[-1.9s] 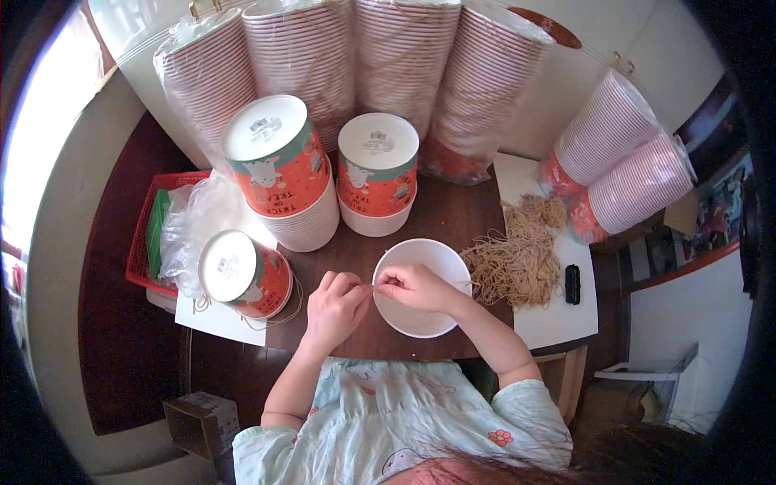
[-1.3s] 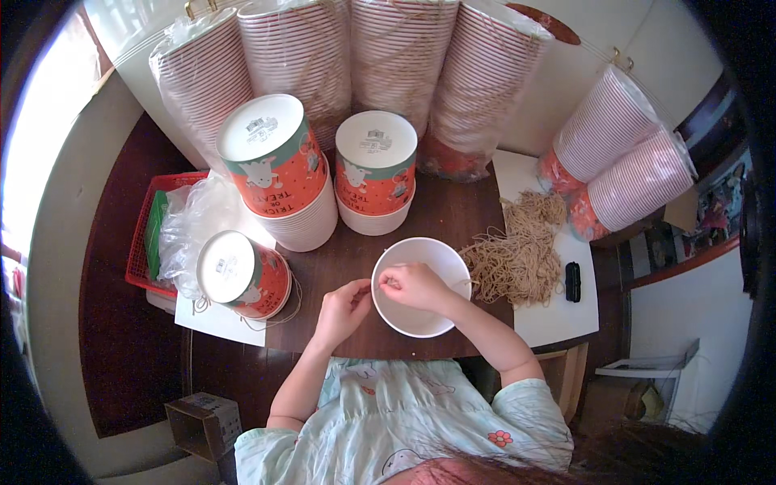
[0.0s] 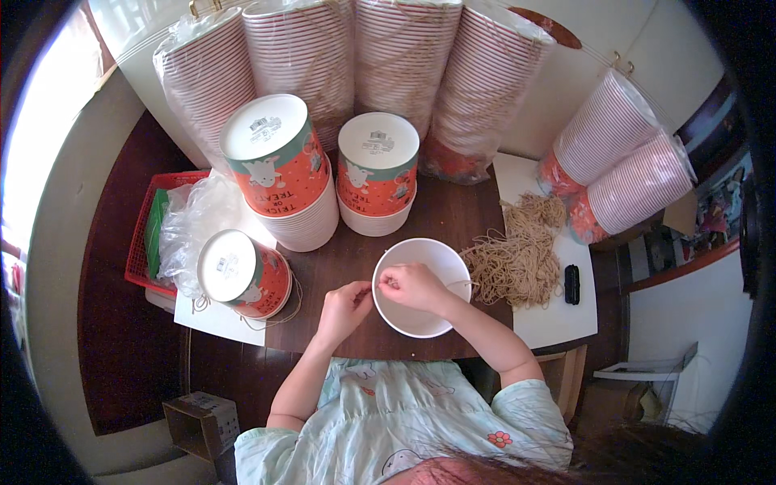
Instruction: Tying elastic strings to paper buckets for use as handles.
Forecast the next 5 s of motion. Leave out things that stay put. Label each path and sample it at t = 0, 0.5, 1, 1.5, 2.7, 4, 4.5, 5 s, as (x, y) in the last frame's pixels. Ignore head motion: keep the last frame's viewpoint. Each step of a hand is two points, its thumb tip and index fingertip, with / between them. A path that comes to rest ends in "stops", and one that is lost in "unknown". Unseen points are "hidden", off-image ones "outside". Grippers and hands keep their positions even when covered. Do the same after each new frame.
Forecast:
left hand: (371, 296)/(369, 285) (369, 293)/(368, 286) (356, 278)/(356, 280) (380, 284)/(380, 282) (361, 280)/(358, 275) stops
right hand: (382, 286)/(384, 282) (380, 289)/(380, 284) (388, 281)/(389, 268) (398, 281)/(390, 275) (373, 287)/(374, 282) (375, 284)/(376, 277) (376, 285)/(378, 278) (372, 299)/(368, 285)

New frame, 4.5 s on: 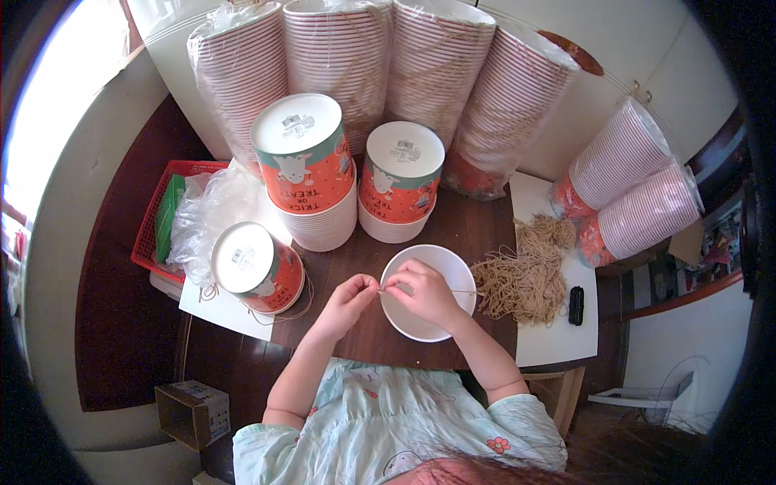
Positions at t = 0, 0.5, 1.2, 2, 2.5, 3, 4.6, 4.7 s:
left hand: (375, 289)/(378, 289) (375, 288)/(379, 286) (376, 292)/(375, 287) (379, 306)/(376, 291) stops

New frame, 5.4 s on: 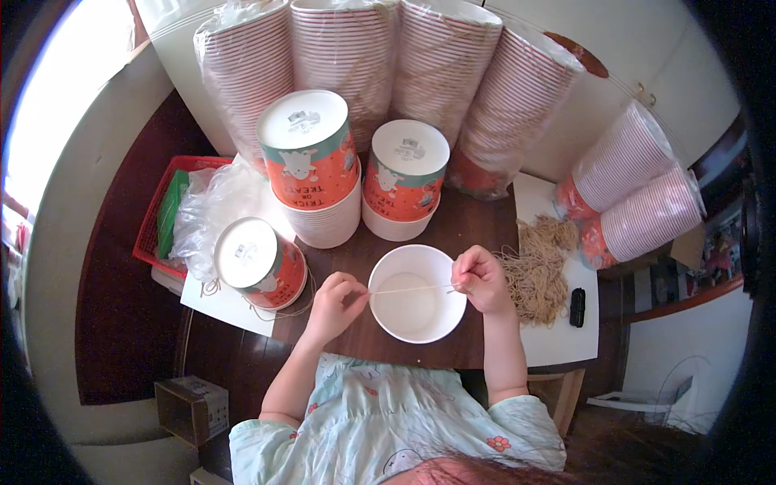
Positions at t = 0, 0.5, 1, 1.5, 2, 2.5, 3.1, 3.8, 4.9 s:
orange paper bucket: (417, 293) (417, 293) (417, 293) (417, 293) (416, 296) (274, 246) (231, 248) (240, 252) (262, 260)
tan elastic string: (410, 289) (365, 293) (366, 291) (366, 292) (448, 314) (383, 328) (260, 320) (273, 315) (282, 315)
left hand: (365, 296)/(362, 292) (360, 293)/(359, 291) (361, 294)/(359, 291) (360, 294)/(358, 292) (370, 283)/(364, 286) (265, 317)/(249, 308) (223, 284)/(219, 289) (221, 272)/(185, 258) (276, 324)/(276, 316)
right hand: (455, 279)/(461, 271) (378, 298)/(376, 283) (375, 293)/(376, 287) (375, 292)/(376, 287) (387, 369)/(386, 349) (361, 415)/(352, 404) (290, 328)/(275, 315) (300, 325)/(286, 312) (303, 324)/(293, 313)

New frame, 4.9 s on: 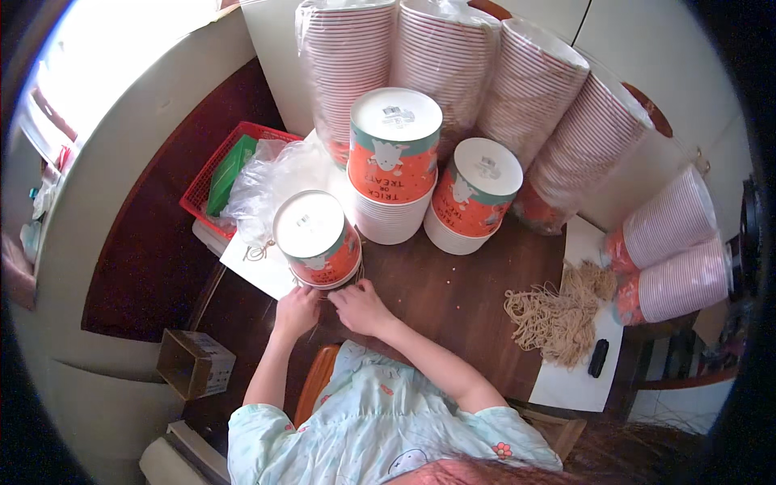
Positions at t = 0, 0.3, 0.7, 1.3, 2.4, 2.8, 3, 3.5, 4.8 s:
orange paper bucket: (394, 145) (394, 145) (394, 145) (394, 145) (401, 145) (403, 137) (398, 94) (444, 302) (471, 311)
left hand: (314, 304)/(317, 296) (301, 294)/(298, 275) (300, 293)/(299, 271) (323, 237)/(312, 203) (392, 148)/(379, 131) (387, 130)/(369, 117) (349, 103)/(332, 83) (390, 280)/(397, 284) (422, 307)/(425, 284)
right hand: (341, 310)/(334, 297) (359, 286)/(357, 265) (362, 280)/(358, 262) (360, 280)/(358, 264) (383, 332)/(384, 321) (383, 330)/(384, 320) (383, 330)/(383, 320) (489, 332)/(491, 302) (515, 333)/(521, 293)

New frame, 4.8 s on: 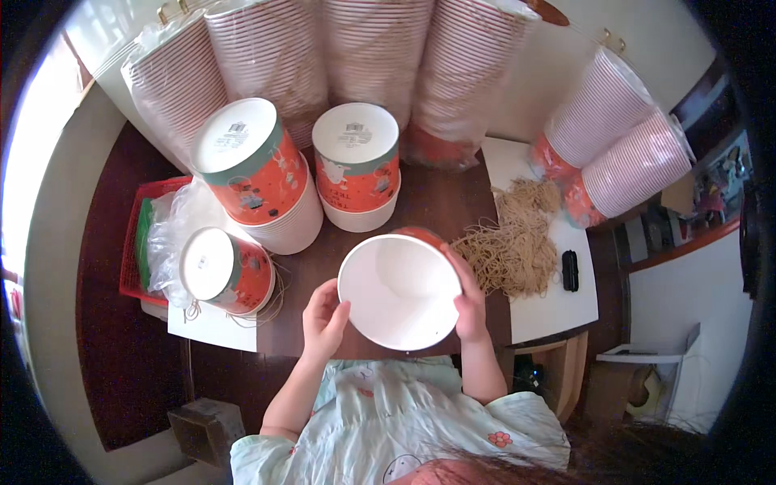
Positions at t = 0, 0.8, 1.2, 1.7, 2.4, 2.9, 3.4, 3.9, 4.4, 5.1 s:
orange paper bucket: (399, 290) (390, 352) (388, 361) (387, 360) (385, 323) (392, 303) stops
tan elastic string: hidden hidden hidden hidden hidden hidden (476, 248) (433, 244) (400, 247) (355, 280)
left hand: (349, 304)/(343, 279) (373, 302)/(362, 302) (383, 316)/(364, 315) (383, 316)/(361, 317) (347, 297)/(334, 305) (347, 303)/(332, 313) (385, 285)/(389, 270) (424, 265)/(425, 245) (380, 276)/(375, 272) (346, 283)/(343, 276)
right hand: (453, 297)/(444, 252) (422, 331)/(406, 300) (398, 306)/(385, 301) (387, 306)/(386, 310) (452, 255)/(456, 250) (491, 275)/(493, 269) (477, 235)/(477, 231) (433, 216)/(430, 212) (417, 253)/(405, 222) (359, 284)/(357, 281)

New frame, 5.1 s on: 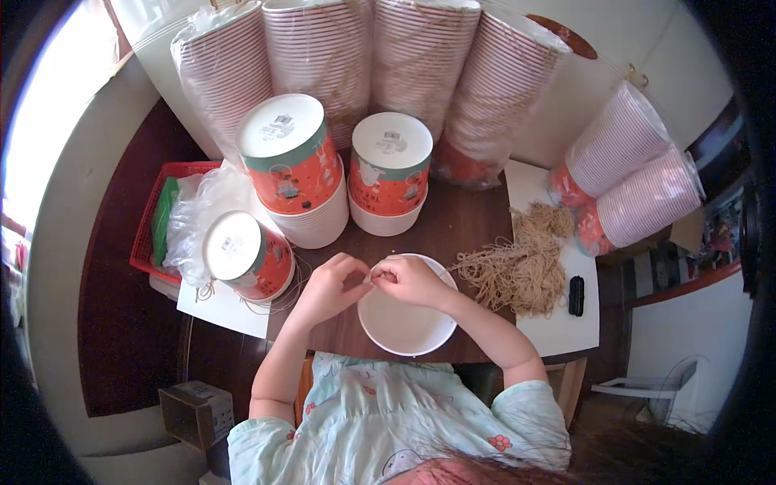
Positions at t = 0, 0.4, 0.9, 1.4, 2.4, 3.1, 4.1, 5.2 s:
tan elastic string: (373, 279) (367, 280) (367, 282) (366, 282) (375, 279) (362, 284) (356, 278) (357, 276)
left hand: (365, 281)/(363, 274) (358, 287)/(364, 278) (358, 290)/(364, 279) (358, 290)/(361, 282) (371, 290)/(374, 283) (356, 279)/(354, 277) (346, 292)/(345, 282) (352, 285)/(353, 277)
right hand: (377, 283)/(375, 281) (375, 284)/(374, 282) (374, 284)/(377, 282) (372, 287)/(375, 285) (389, 283)/(382, 277) (370, 299)/(373, 294) (364, 284)/(366, 281) (364, 284)/(367, 280)

